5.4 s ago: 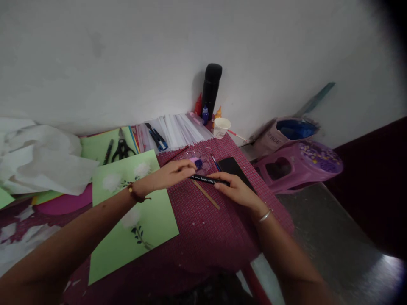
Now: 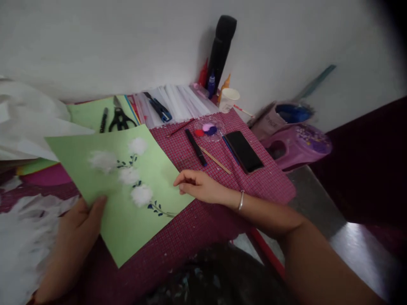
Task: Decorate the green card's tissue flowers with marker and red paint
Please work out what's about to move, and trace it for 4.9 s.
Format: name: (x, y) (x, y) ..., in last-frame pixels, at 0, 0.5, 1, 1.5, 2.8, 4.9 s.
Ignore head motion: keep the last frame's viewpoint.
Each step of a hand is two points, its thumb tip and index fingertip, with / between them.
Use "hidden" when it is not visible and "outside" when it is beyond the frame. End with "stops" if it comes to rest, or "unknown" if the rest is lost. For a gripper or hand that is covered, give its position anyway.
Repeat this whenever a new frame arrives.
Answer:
green card with white tissue flowers: (124, 185) (131, 196) (131, 194) stops
black marker with blue tip: (196, 147) (196, 147) (194, 147) (175, 166) (189, 172) (189, 171)
black marker cap: (189, 135) (189, 135) (187, 135) (156, 154) (117, 245) outside
left hand: (108, 200)/(108, 206) (93, 195)/(69, 181) unknown
right hand: (179, 189)/(176, 189) (195, 167)/(192, 170) (198, 159)/(202, 153) (189, 176)/(184, 171) (193, 163)/(194, 169) (190, 167)/(186, 167)

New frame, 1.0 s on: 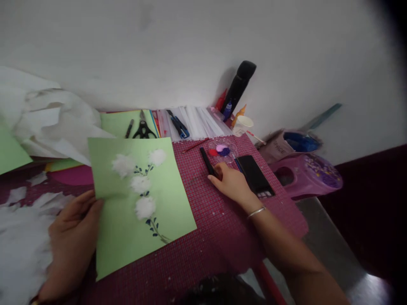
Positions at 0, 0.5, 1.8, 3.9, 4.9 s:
green card with white tissue flowers: (144, 202) (147, 200) (147, 200) (147, 200) (168, 190)
black marker with blue tip: (209, 164) (192, 182) (206, 190) (205, 189) (217, 176)
black marker cap: (203, 152) (175, 167) (131, 256) outside (136, 280)
right hand: (211, 176)/(215, 171) (205, 194)/(199, 188) (211, 182)/(211, 188) (207, 186)/(202, 185) (213, 175)/(207, 171)

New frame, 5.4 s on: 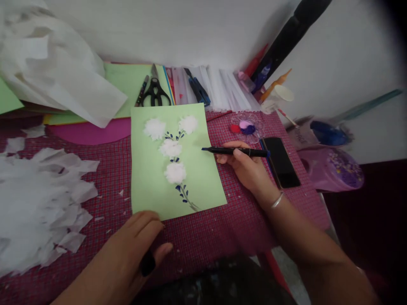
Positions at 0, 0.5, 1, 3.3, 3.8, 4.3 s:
black marker with blue tip: (236, 152) (238, 161) (238, 152) (228, 159) (229, 159) (232, 156)
black marker cap: (148, 263) (146, 215) (152, 205) (151, 220) stops
left hand: (169, 244)/(167, 239) (162, 201)/(161, 189) (158, 193)/(156, 191) (139, 205)/(151, 206) (141, 202)/(150, 206) (139, 203)/(154, 198)
right hand: (234, 150)/(227, 146) (234, 157)/(229, 154) (232, 150)/(226, 146) (213, 158)/(212, 159) (214, 159)/(214, 161) (217, 154)/(217, 160)

